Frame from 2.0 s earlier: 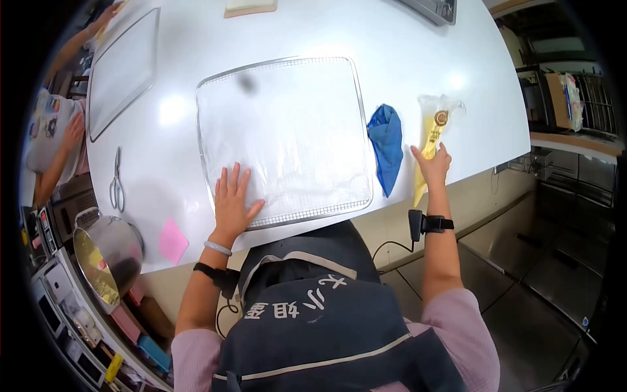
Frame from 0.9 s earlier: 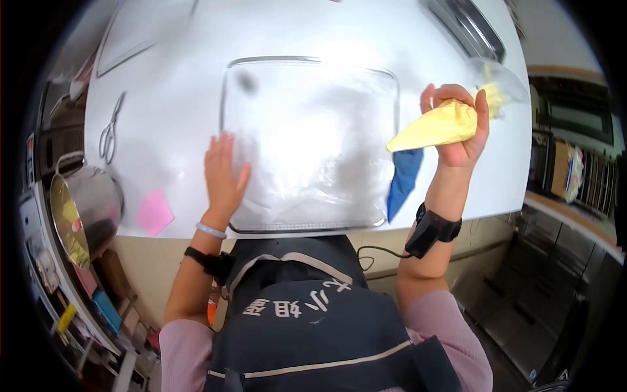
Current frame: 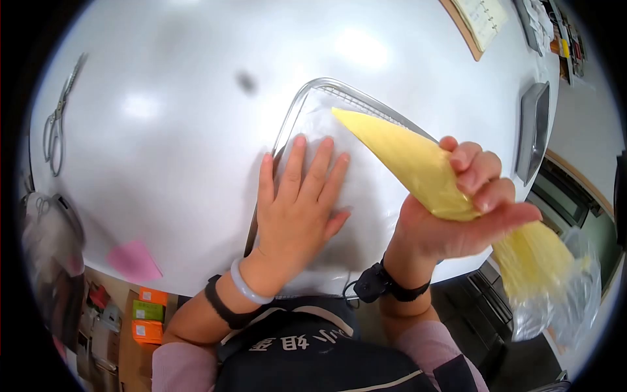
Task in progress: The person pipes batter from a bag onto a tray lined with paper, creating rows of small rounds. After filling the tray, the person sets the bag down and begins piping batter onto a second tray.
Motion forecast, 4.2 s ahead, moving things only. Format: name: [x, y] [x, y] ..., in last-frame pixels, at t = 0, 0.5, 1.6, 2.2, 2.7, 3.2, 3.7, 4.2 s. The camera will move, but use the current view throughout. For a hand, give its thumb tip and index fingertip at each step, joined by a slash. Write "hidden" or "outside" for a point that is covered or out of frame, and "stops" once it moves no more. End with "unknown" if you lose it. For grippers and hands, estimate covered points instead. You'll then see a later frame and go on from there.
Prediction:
piping bag of yellow batter: [436, 181] [399, 154] [404, 159] [422, 170] [432, 183] [442, 187] [445, 184] [450, 184]
left hand: [341, 210]/[342, 154] [340, 184]/[335, 141] [338, 182]/[338, 138] [343, 183]/[342, 141] [339, 187]/[341, 140] [341, 186]/[342, 141] [343, 184]/[339, 142] [347, 182]/[341, 139]
right hand: [528, 221]/[480, 205] [521, 209]/[440, 195] [525, 205]/[448, 206] [530, 216]/[462, 214] [525, 232]/[470, 235] [530, 229]/[473, 234] [527, 217]/[478, 227] [524, 209]/[481, 223]

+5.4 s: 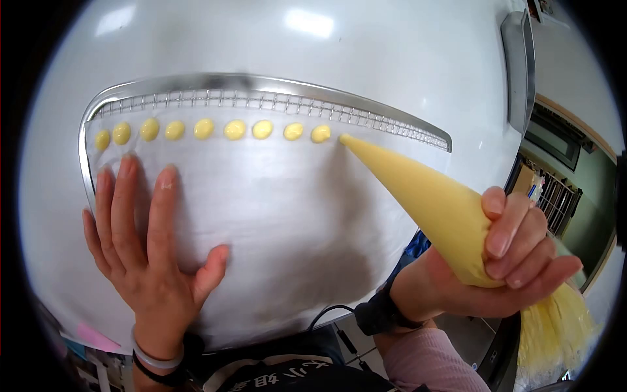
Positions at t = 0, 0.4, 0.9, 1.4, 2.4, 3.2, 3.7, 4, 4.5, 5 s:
piping bag of yellow batter: [451, 218] [456, 219] [469, 218] [479, 220] [486, 214] [499, 220] [500, 218] [500, 217] [534, 271] [237, 345]
right hand: [576, 257]/[508, 285] [569, 256]/[509, 285] [565, 247]/[516, 274] [563, 249]/[521, 275] [557, 232]/[521, 256] [557, 238]/[527, 255] [552, 230]/[527, 250] [550, 229]/[526, 246] [556, 246]/[556, 267] unknown

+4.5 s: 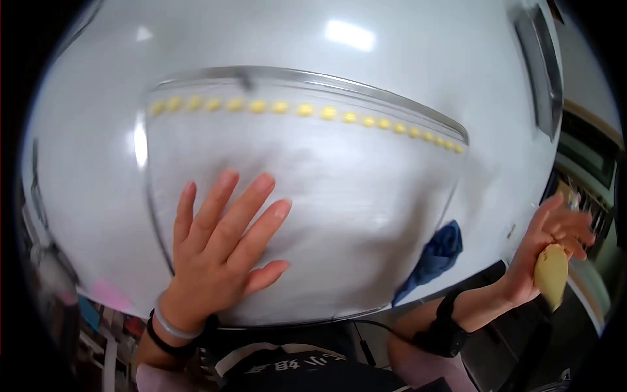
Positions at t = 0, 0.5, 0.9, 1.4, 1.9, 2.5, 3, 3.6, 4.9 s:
piping bag of yellow batter: [552, 269] [201, 199] [144, 193] [160, 203] [183, 198] [265, 203] [326, 206] [383, 211] [443, 217]
left hand: [286, 258]/[271, 198] [190, 237]/[169, 188] [185, 237]/[170, 192] [185, 237]/[170, 192] [187, 233]/[174, 191] [193, 232]/[173, 185] [189, 227]/[174, 184] [195, 228]/[174, 181] unknown

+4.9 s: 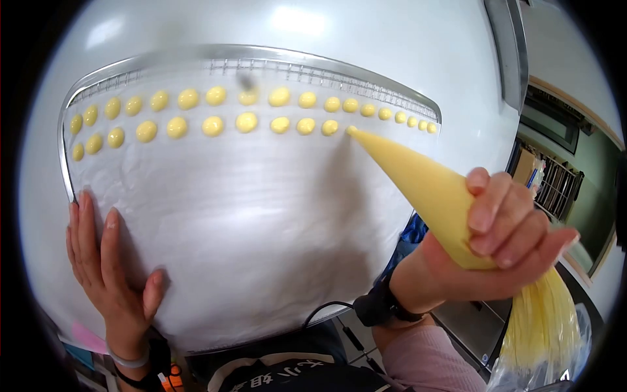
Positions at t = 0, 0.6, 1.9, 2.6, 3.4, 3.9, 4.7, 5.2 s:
piping bag of yellow batter: [444, 204] [463, 207] [482, 195] [500, 193] [510, 240] [71, 275] [103, 260] [159, 270]
right hand: [572, 232]/[505, 273] [567, 229]/[512, 262] [554, 206]/[519, 232] [556, 203]/[529, 221] [579, 235]/[574, 258] unknown

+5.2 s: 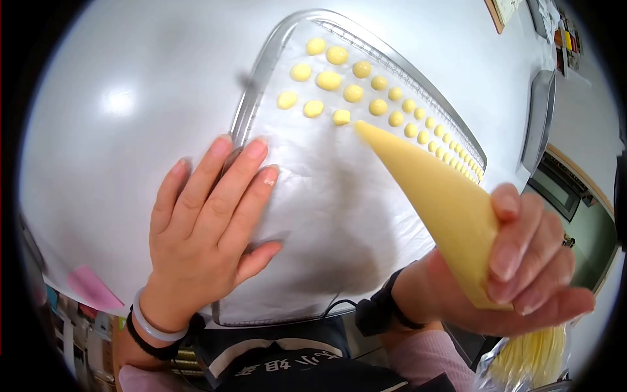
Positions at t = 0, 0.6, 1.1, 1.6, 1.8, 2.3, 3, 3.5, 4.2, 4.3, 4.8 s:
piping bag of yellow batter: [460, 218] [468, 211] [469, 216] [483, 232] [476, 226] [486, 238] [492, 237] [491, 236] [496, 238] [494, 235] [498, 242]
left hand: [275, 231]/[261, 171] [283, 227]/[263, 166] [280, 230]/[259, 167] [276, 230]/[254, 166] [267, 233]/[246, 171] [262, 233]/[245, 171] [258, 232]/[248, 170] [255, 235]/[261, 174] [263, 232]/[268, 173] [267, 234]/[268, 173] [274, 235]/[276, 173]
right hand: [596, 277]/[512, 305] [582, 253]/[518, 279] [568, 257]/[512, 275] [563, 272]/[515, 285] [557, 266]/[510, 277] [552, 266]/[511, 277] [549, 261]/[514, 270] [545, 261]/[515, 270] [541, 259]/[515, 266] stops

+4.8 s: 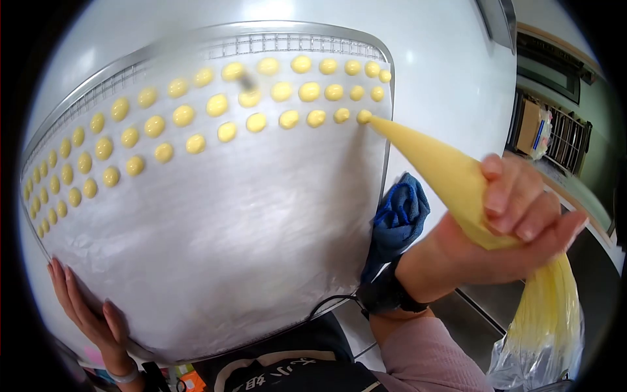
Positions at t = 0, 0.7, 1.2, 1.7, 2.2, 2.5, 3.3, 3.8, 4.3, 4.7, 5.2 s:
piping bag of yellow batter: [460, 186] [517, 276] hidden hidden hidden [55, 314] [71, 306] [106, 310] [141, 284] [188, 268] [285, 259]
left hand: [96, 295]/[62, 260] [99, 322]/[63, 288] unknown
right hand: [580, 208]/[520, 240] [605, 276]/[591, 302] unknown

